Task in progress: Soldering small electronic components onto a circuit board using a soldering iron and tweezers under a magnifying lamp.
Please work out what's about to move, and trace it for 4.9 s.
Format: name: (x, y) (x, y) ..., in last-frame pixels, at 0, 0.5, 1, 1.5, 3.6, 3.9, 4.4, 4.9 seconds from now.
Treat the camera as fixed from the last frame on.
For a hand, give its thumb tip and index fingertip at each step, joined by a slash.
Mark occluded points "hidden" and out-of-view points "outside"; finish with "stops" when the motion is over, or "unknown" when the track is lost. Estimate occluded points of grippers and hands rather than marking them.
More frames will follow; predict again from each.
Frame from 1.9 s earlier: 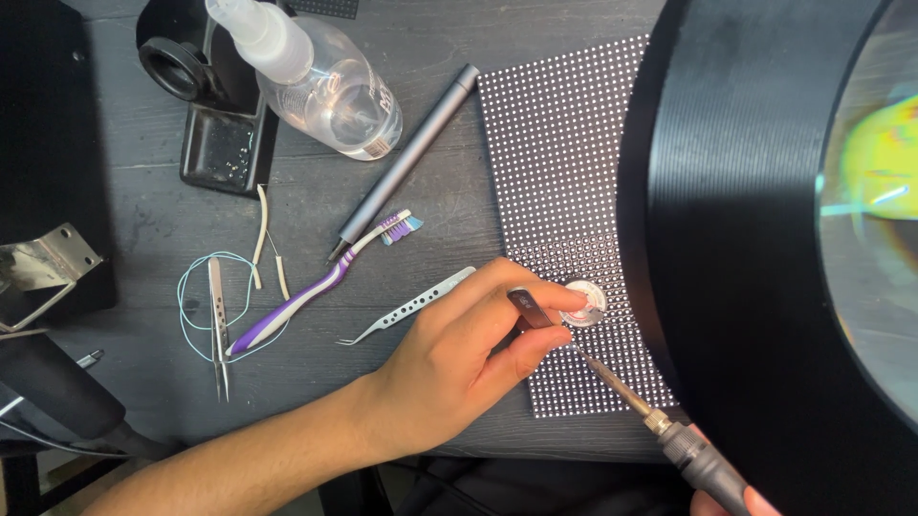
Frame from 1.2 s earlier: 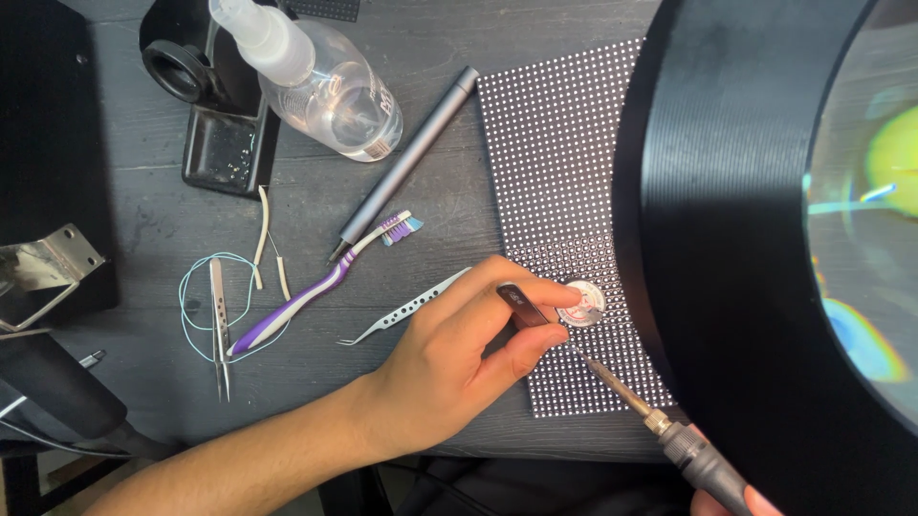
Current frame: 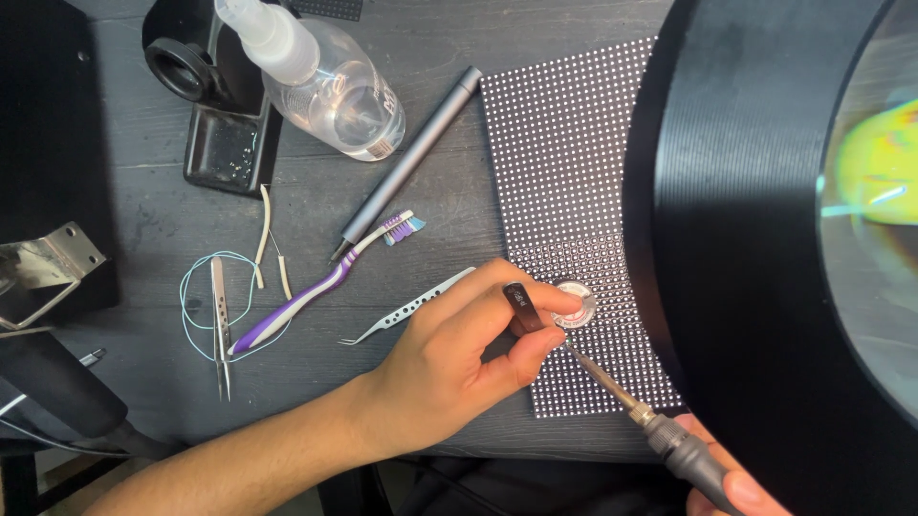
soldering iron: (661, 434) (658, 432) (657, 433) (658, 434) (783, 502) outside outside outside
black tweezers: (526, 311) (526, 311) (521, 311) (520, 310) (462, 339) outside hidden hidden
left hand: (552, 337)/(572, 301) (551, 335)/(571, 301) (549, 333)/(567, 301) (546, 331)/(568, 300) (542, 367)/(509, 338) (638, 446)/(676, 418) unknown
right hand: (716, 292)/(678, 283) (752, 446)/(671, 398) (720, 462)/(644, 410) (739, 472)/(686, 421) outside outside outside outside

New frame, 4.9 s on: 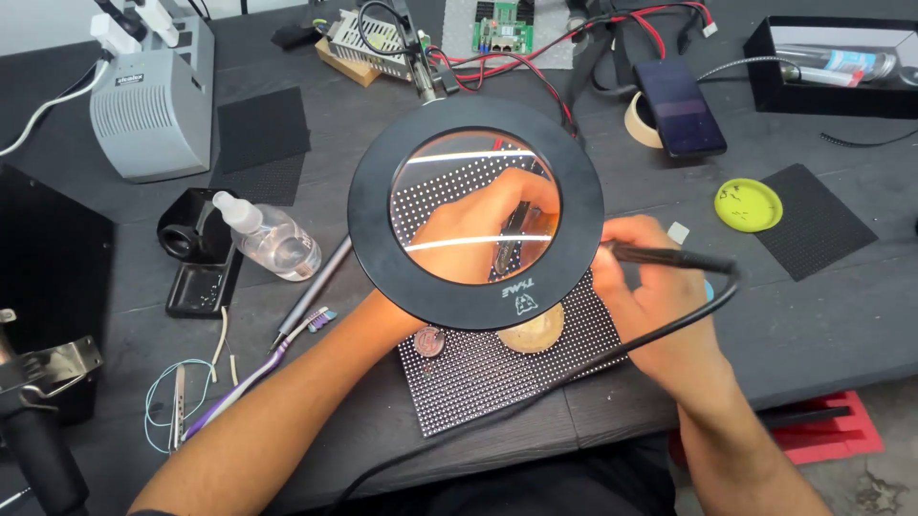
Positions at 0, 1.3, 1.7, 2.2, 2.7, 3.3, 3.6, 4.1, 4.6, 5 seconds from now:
soldering iron: (643, 255) (894, 405) (839, 416) (693, 415) (499, 380) (498, 385) stops
black tweezers: hidden (743, 280) (769, 278) (464, 412) (278, 387) (299, 393) stops
blue solder wire spool: (707, 291) hidden hidden (463, 463) (331, 413) stops
left hand: (540, 265)/(547, 222) (704, 321)/(718, 313) (732, 325)/(738, 316) (457, 469)/(479, 447) (311, 420)/(295, 414) (318, 424)/(296, 423) stops
right hand: (612, 251)/(605, 242) outside (856, 478)/(867, 433) (730, 436)/(670, 417) (538, 393)/(519, 373) (542, 390)/(516, 379) (546, 388)/(520, 378) stops

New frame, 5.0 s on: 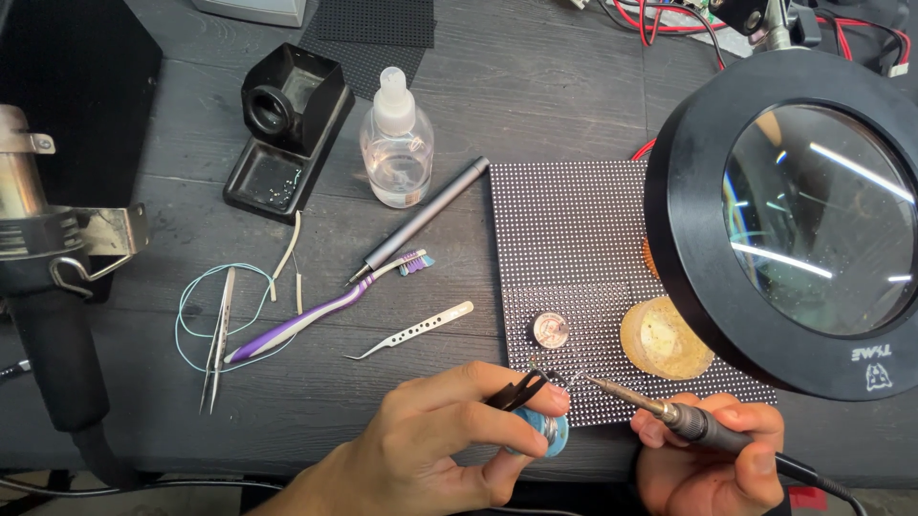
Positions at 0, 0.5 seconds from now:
soldering iron: (688, 423) (707, 449)
black tweezers: (518, 393) (465, 322)
left hand: (535, 434)/(538, 443) (431, 373)/(463, 363)
right hand: (765, 450)/(726, 422) (760, 499)/(772, 465)

